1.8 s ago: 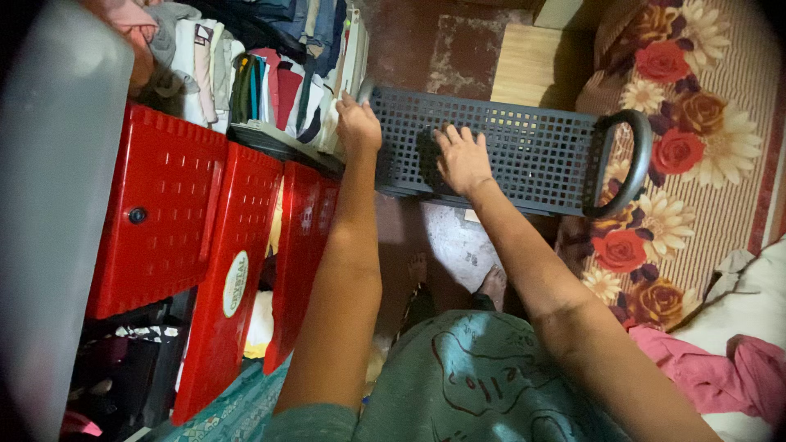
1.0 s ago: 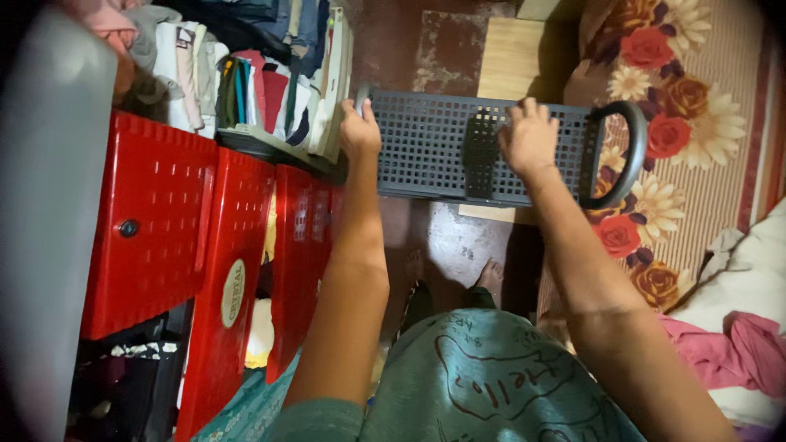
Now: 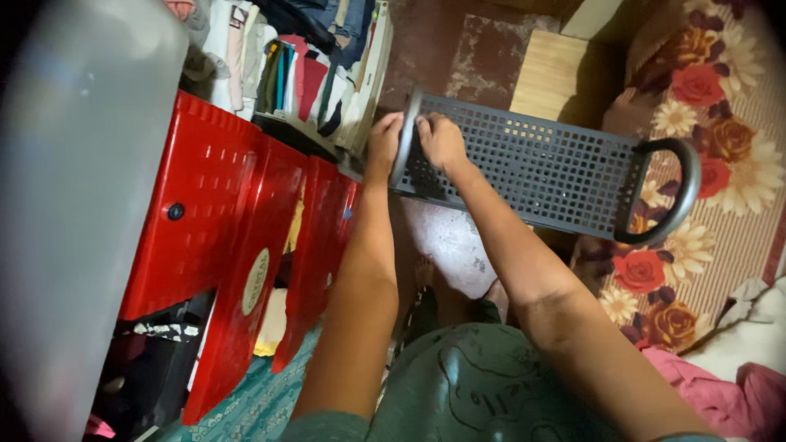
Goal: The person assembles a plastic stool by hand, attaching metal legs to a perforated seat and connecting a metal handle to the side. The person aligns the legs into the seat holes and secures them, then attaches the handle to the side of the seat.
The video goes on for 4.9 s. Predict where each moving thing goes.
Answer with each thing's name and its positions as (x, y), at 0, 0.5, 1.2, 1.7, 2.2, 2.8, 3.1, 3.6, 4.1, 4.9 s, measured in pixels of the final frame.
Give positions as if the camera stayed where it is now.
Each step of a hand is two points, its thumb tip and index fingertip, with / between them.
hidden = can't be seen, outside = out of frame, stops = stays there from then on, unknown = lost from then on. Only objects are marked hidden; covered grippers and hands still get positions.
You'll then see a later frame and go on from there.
dark gray perforated plastic seat panel: (521, 167) (525, 161) (521, 155) (521, 159) (524, 158) (525, 159) (524, 164) (550, 148) stops
gray U-shaped handle: (407, 135) (413, 136) (407, 132) (410, 134) (418, 131) (428, 124) (441, 124) (474, 131) (520, 139) (559, 142)
left hand: (399, 115)/(406, 114) (405, 133)/(405, 125) (396, 144)/(399, 146) (403, 157)/(401, 158) (408, 157)/(410, 161) (408, 168)/(414, 162) (403, 159)/(408, 160) (434, 121)/(450, 135) (502, 122)/(503, 136) (528, 144)/(527, 162)
right hand: (421, 121)/(425, 123) (425, 113)/(415, 128) (415, 108)/(407, 120) (409, 116)/(404, 129) (407, 126)/(408, 135) (414, 126)/(420, 136) (427, 123)/(430, 128) (464, 127)/(468, 129) (512, 135)/(511, 138) (558, 138)/(575, 139)

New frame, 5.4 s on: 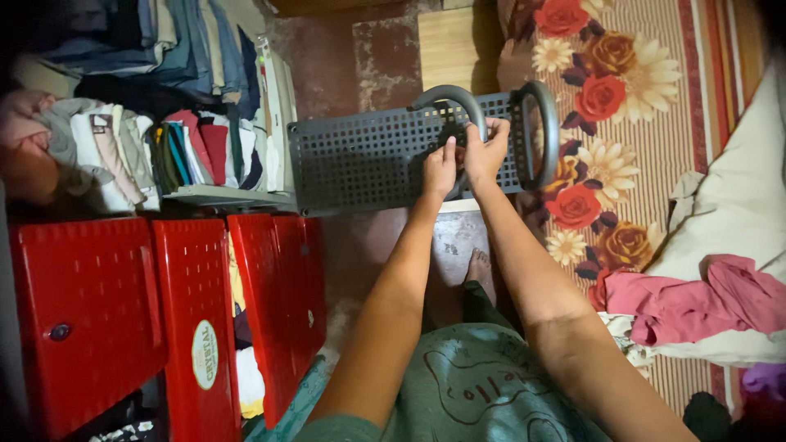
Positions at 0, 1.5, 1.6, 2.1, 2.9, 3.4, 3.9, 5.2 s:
gray U-shaped handle: (478, 125) (593, 100) (599, 105) (600, 128) (609, 146) (605, 163) (596, 173) (615, 161)
gray U-shaped handle: (549, 133) (549, 133) (549, 133) (535, 132) (539, 129) (538, 128) (539, 125) (536, 120)
left hand: (451, 140)/(463, 153) (499, 128)/(505, 135) (502, 131)/(505, 137) (514, 142)/(508, 144) (516, 143)/(506, 149) (514, 144)/(510, 148) stops
right hand: (472, 124)/(483, 124) (568, 104)/(576, 101) (576, 109)/(581, 108) (586, 126)/(591, 137) (600, 149)/(600, 156) (592, 170)/(598, 178) (576, 181)/(584, 187) (594, 176)/(600, 184)

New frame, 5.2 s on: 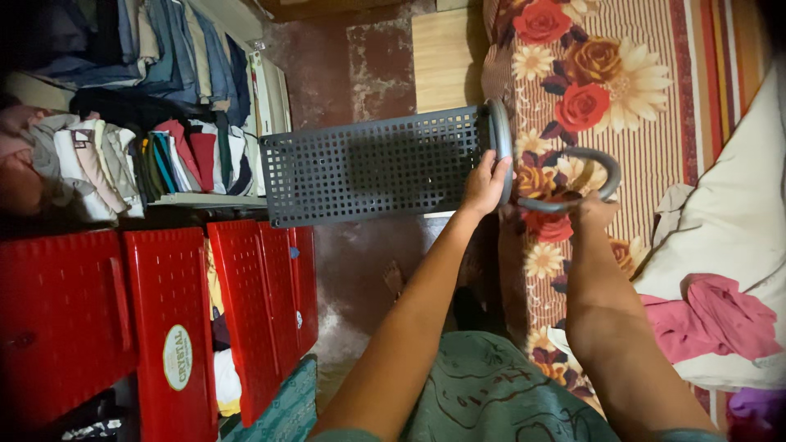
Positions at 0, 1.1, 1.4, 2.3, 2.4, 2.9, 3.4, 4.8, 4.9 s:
dark gray perforated plastic seat panel: (378, 166) (380, 166) (382, 166) (392, 169) stops
gray U-shaped handle: (612, 176) (634, 186) stops
gray U-shaped handle: (502, 145) (504, 147) (510, 148) (522, 139) (522, 138) (525, 137) (527, 142) stops
left hand: (506, 159)/(503, 163) (508, 161)/(506, 164) (502, 163)/(503, 165) (464, 219)/(466, 185) (461, 219)/(467, 185) (456, 215)/(469, 182) (448, 196)/(457, 157) (432, 204)/(432, 153) (433, 206)/(433, 153)
right hand: (594, 188)/(601, 195) (583, 168)/(586, 166) (540, 127)/(524, 136) (506, 127)/(515, 135) (506, 129)/(517, 138) (513, 133)/(523, 137) (515, 137)/(526, 145) stops

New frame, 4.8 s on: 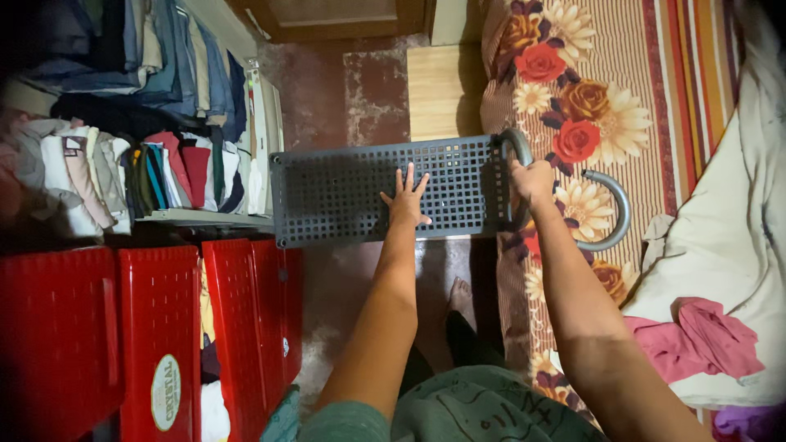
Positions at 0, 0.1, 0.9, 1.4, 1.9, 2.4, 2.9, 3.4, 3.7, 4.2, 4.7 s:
gray U-shaped handle: (526, 165) (526, 164) (529, 172) (535, 170) (527, 174) (537, 171) (533, 174) (545, 171) (523, 177) (528, 178) (566, 128)
right hand: (514, 161)/(523, 169) (514, 162)/(524, 173) (518, 175)/(517, 188) (521, 170)/(523, 181) (515, 178)/(515, 184) (525, 174)/(522, 184) (517, 179)/(517, 184) (531, 174)/(528, 185) (511, 184)/(511, 186) (516, 186)/(515, 194) (553, 132)/(562, 134)

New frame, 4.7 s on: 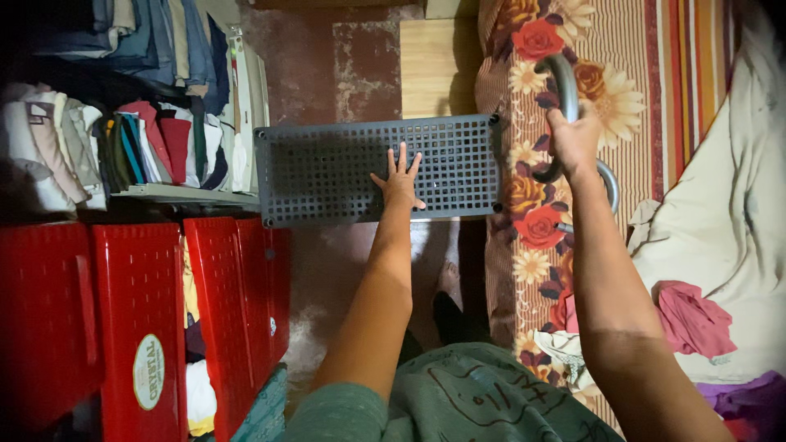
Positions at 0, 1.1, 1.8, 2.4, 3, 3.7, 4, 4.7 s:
gray U-shaped handle: (569, 108) (607, 169) (616, 175) (631, 181) (642, 188) (643, 199) (622, 187) (622, 187)
right hand: (555, 112)/(564, 114) (596, 165)/(620, 165) (601, 191)/(623, 179) (598, 196)/(613, 193) (611, 213)/(626, 207) (608, 219)/(624, 225) (583, 207)/(596, 204) (490, 178)/(510, 163)

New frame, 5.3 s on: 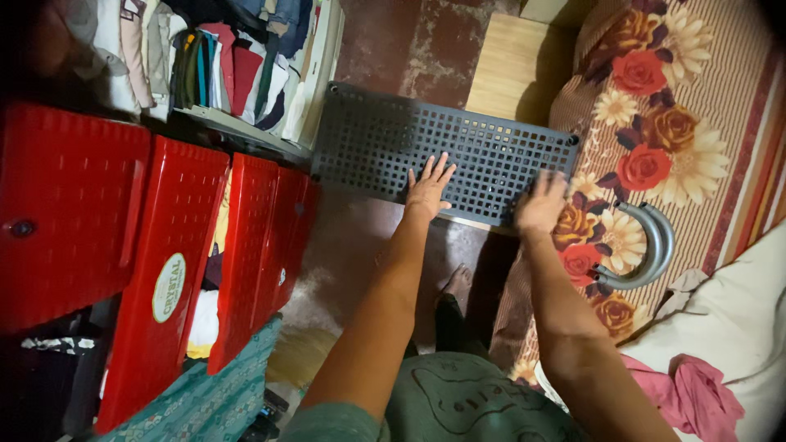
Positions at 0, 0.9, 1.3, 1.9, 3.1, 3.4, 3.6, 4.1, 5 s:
dark gray perforated plastic seat panel: (445, 157) (463, 156) (466, 158) (466, 158) (468, 162) (469, 164) stops
left hand: (446, 208)/(453, 164) (381, 183)/(374, 154) (357, 180)/(333, 160) (343, 162)/(339, 170) (352, 149)/(346, 159) (356, 127)/(356, 127) (356, 112)/(357, 110) (373, 88)/(374, 93) (362, 147)/(360, 161)
right hand: (524, 193)/(546, 168) (417, 212)/(418, 172) (421, 207)/(421, 170) (422, 213)/(424, 171) stops

